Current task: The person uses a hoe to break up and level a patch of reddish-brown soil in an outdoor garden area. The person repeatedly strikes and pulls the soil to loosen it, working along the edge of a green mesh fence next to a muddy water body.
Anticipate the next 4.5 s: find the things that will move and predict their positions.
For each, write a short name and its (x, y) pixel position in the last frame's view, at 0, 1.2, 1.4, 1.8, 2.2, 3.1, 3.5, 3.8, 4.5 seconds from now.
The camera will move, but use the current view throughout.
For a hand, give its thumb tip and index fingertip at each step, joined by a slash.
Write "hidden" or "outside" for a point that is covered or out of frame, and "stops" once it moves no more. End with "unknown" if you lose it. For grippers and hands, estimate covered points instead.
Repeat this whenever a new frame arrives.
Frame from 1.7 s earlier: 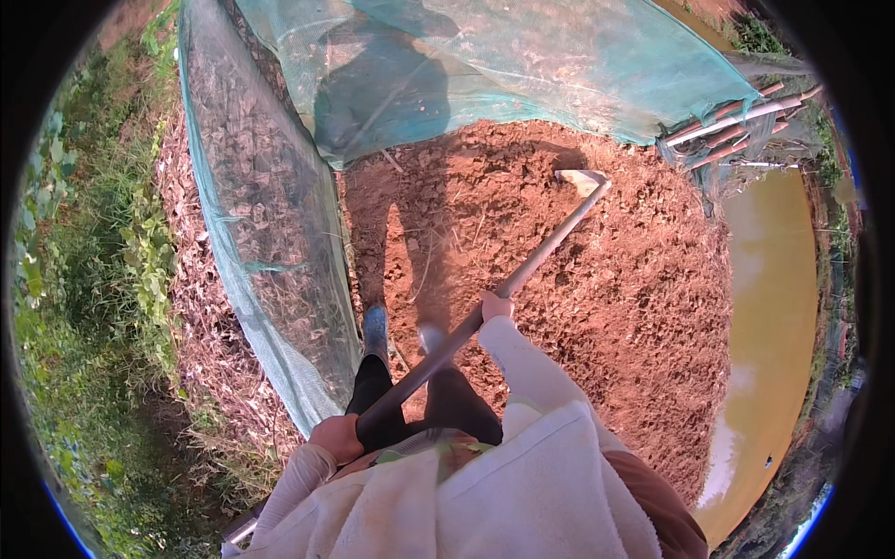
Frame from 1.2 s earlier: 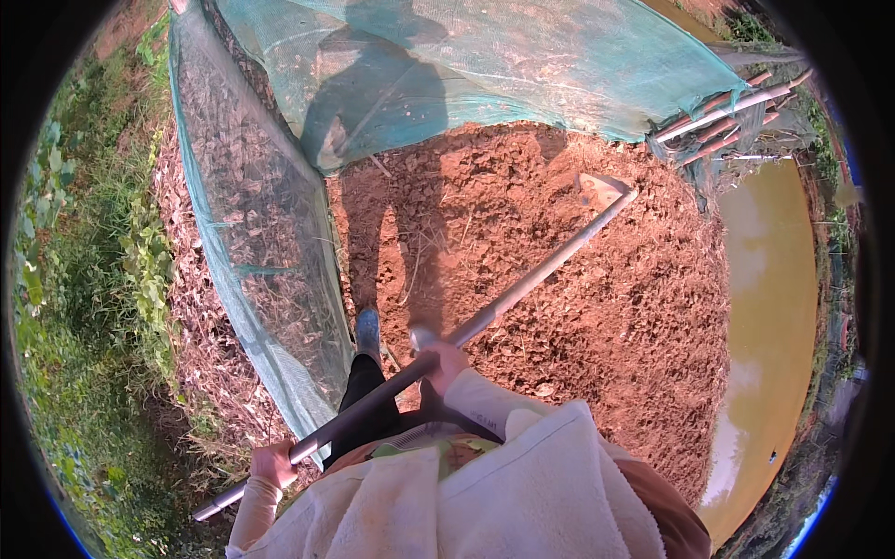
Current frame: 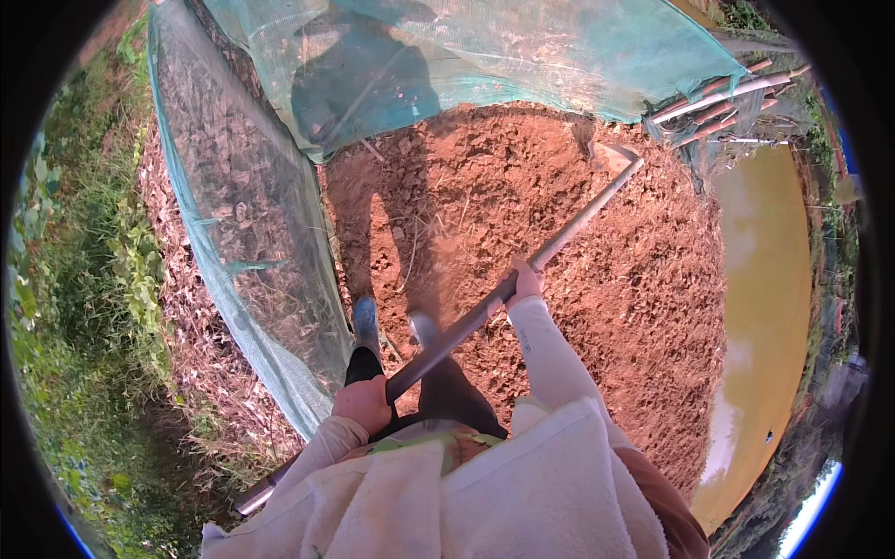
long-handled hoe: (471, 321) (490, 351) (458, 382) (474, 379) (453, 390) (420, 436) (422, 454) (411, 476) (433, 441)
left hand: (377, 404)/(373, 398) (405, 429)/(399, 417) (337, 475)/(333, 464) (354, 468)/(352, 461) (391, 487)/(376, 478) (302, 542)/(298, 540) (353, 558)/(346, 556) outside (390, 558)/(384, 555)
right hand: (505, 265)/(510, 271) (543, 281)/(545, 287) (486, 339)/(487, 343) (497, 339)/(498, 342) (479, 334)/(482, 336) (426, 404)/(426, 404) (442, 383)/(446, 386) (414, 438)/(418, 438) (430, 385)/(435, 385)

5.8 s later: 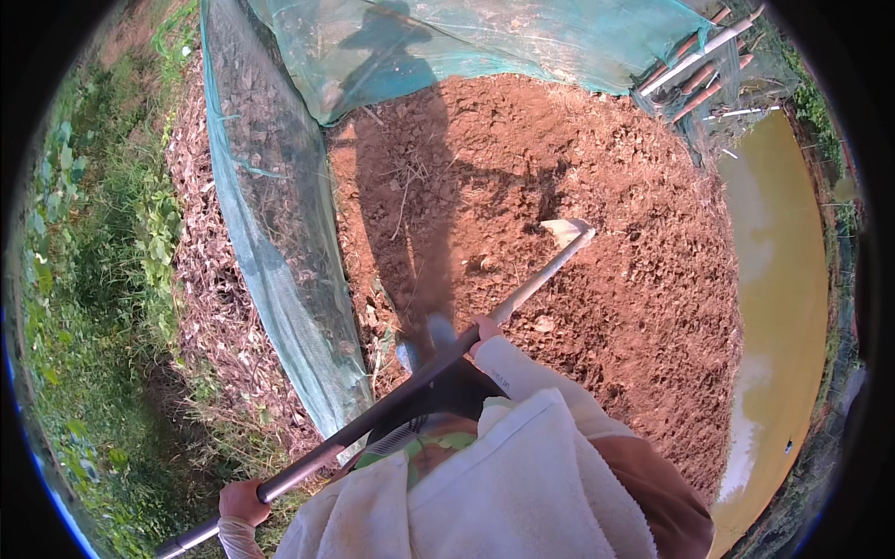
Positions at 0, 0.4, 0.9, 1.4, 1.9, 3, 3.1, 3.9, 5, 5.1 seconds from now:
long-handled hoe: (445, 359) (481, 328) (460, 343) (496, 315) (420, 381) (418, 389) (429, 382) (390, 383) (435, 366) (449, 359)
left hand: (269, 501)/(268, 493) (324, 458)/(321, 452) (362, 453)/(353, 443) (390, 417)/(383, 410) (296, 481)/(293, 475) (283, 495)/(277, 492) (293, 487)/(288, 483) (244, 487)/(242, 479) (292, 461)/(288, 456) (310, 448)/(306, 444)
right hand: (471, 314)/(471, 317) (515, 282)/(517, 284) (479, 295)/(481, 301) (525, 264)/(529, 269) (426, 354)/(428, 357) (423, 366)/(424, 368) (437, 355)/(437, 358) (389, 362)/(392, 365) (443, 343)/(444, 344) (466, 329)/(465, 332)

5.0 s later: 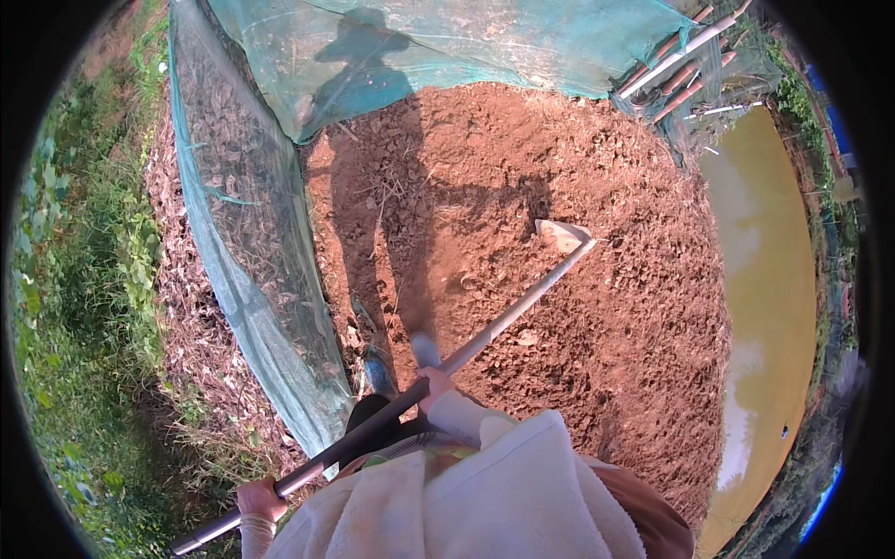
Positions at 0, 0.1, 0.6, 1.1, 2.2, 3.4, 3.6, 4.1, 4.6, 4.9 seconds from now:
long-handled hoe: (415, 393) (429, 386) (442, 360) (440, 363) (452, 326) (417, 355) (385, 384) (361, 406) (372, 376) (375, 392)
left hand: (281, 492)/(277, 487) (298, 479)/(293, 474) (338, 467)/(331, 459) (313, 466)/(309, 461) (355, 442)/(346, 436) (304, 503)/(299, 499) (276, 528)/(272, 525) (253, 557)/(248, 550) (299, 532)/(293, 526) (288, 525)/(283, 520)
right hand: (422, 368)/(424, 369) (444, 354)/(444, 357) (472, 312)/(476, 317) (451, 336)/(453, 337) (467, 286)/(468, 293) (443, 295)/(447, 301) (411, 328)/(414, 333) (365, 379)/(369, 381) (383, 325)/(389, 328) (382, 356)/(386, 357)

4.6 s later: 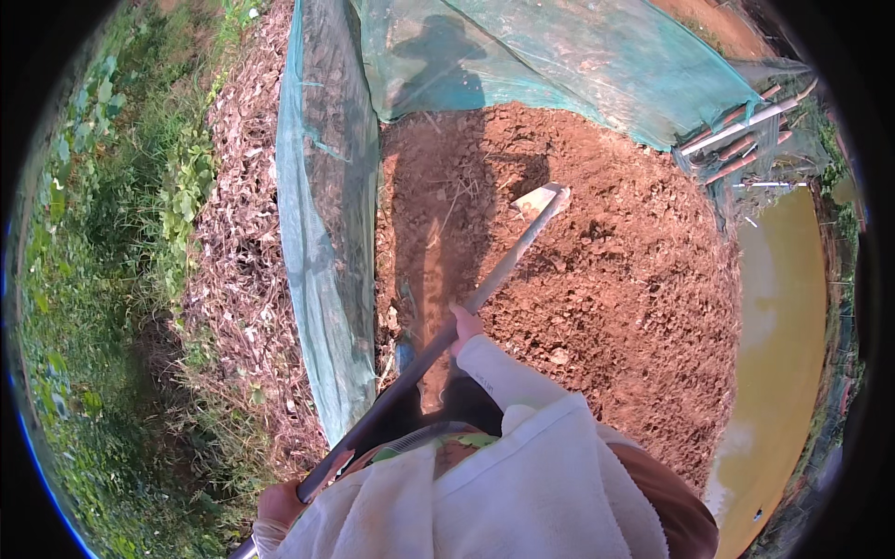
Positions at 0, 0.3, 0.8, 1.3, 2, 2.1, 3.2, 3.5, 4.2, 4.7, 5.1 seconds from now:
long-handled hoe: (434, 351) (428, 368) (433, 370) (469, 373) (462, 397) (449, 403) (445, 414) (542, 376) (463, 401) (507, 380) (453, 403)
left hand: (308, 497)/(302, 489) (293, 487)/(288, 481) (260, 465)/(258, 456) (293, 462)/(290, 453) (310, 492)/(297, 484) (299, 494)/(284, 488) (279, 462)/(277, 459) (403, 428)/(399, 419) (294, 451)/(292, 444) (393, 453)/(388, 443) (271, 475)/(268, 470)
right hand: (452, 305)/(455, 310) (442, 335)/(444, 338) (456, 338)/(455, 342) (483, 352)/(481, 354) (472, 371)/(470, 377) (459, 380)/(457, 384) (452, 395)/(451, 397) (584, 342)/(583, 348) (469, 387)/(469, 388) (536, 340)/(541, 346) (442, 395)/(441, 397)

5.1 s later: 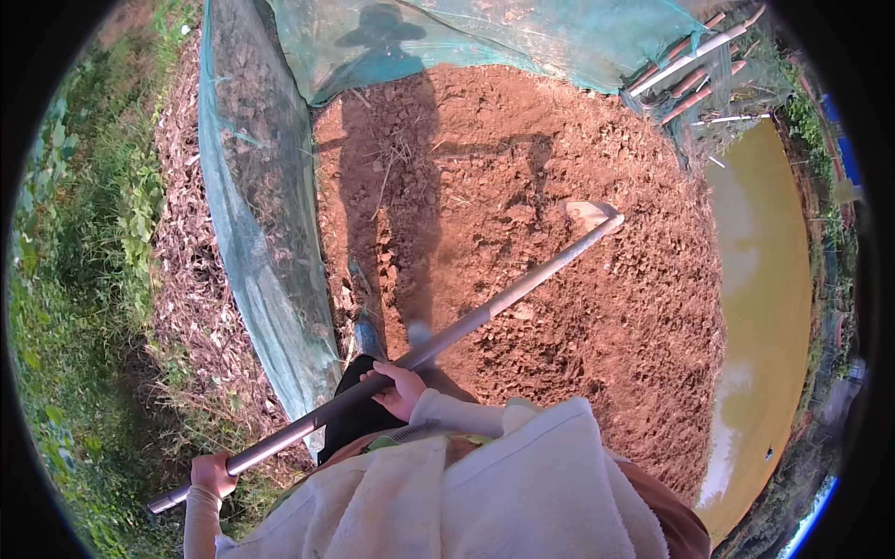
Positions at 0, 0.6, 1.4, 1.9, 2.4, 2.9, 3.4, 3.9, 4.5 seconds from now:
long-handled hoe: (397, 370) (431, 349) (434, 340) (441, 326) (405, 370) (444, 326) (419, 352) (420, 351) (436, 354)
left hand: (233, 471)/(228, 466) (311, 453)/(309, 442) (273, 466)/(269, 461) (362, 415)/(357, 403) (285, 466)/(284, 455) (370, 413)/(365, 401) (310, 455)/(306, 445) (317, 454)/(318, 444) (265, 470)/(266, 464)
right hand: (380, 362)/(380, 366) (464, 300)/(465, 304) (463, 297)/(464, 299) (477, 270)/(479, 276) (406, 349)/(408, 351) (473, 272)/(477, 278) (422, 326)/(423, 330) (432, 323)/(435, 326) (465, 317)/(465, 319)

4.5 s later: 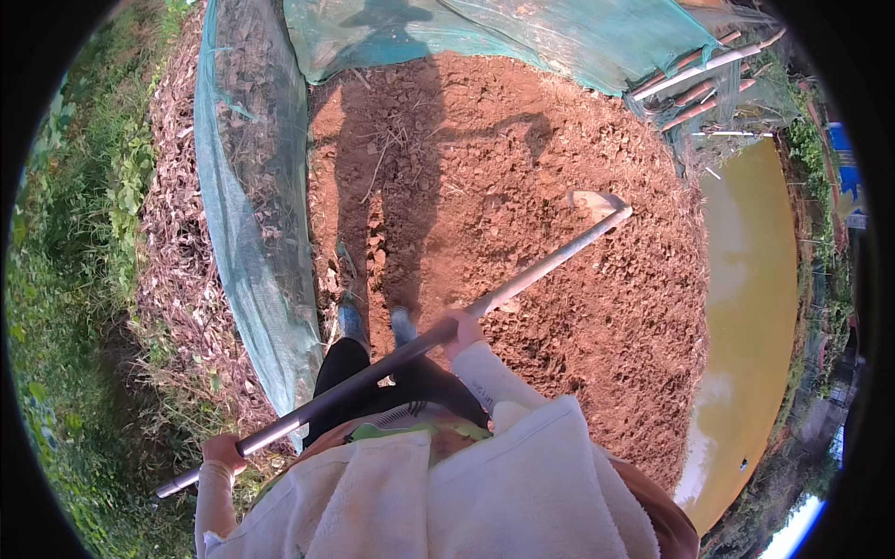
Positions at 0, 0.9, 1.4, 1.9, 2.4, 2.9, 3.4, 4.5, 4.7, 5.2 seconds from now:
long-handled hoe: (422, 344) (403, 365) (448, 332) (418, 353) (432, 353) (401, 374) (437, 335) (404, 349) (386, 359) (366, 382)
left hand: (244, 454)/(245, 447) (254, 429)/(254, 418) (361, 396)/(359, 389) (275, 433)/(273, 423) (338, 424)/(331, 415) (213, 489)/(216, 477) (287, 444)/(282, 435) (269, 477)/(267, 464) (263, 495)/(260, 484) (270, 507)/(265, 499)
right hand: (454, 308)/(453, 310) (410, 346)/(409, 347) (490, 281)/(494, 287) (422, 332)/(421, 336) (463, 316)/(466, 322) (428, 337)/(430, 342) (467, 295)/(467, 297) (427, 306)/(427, 310) (403, 314)/(405, 319) (376, 341)/(381, 342)

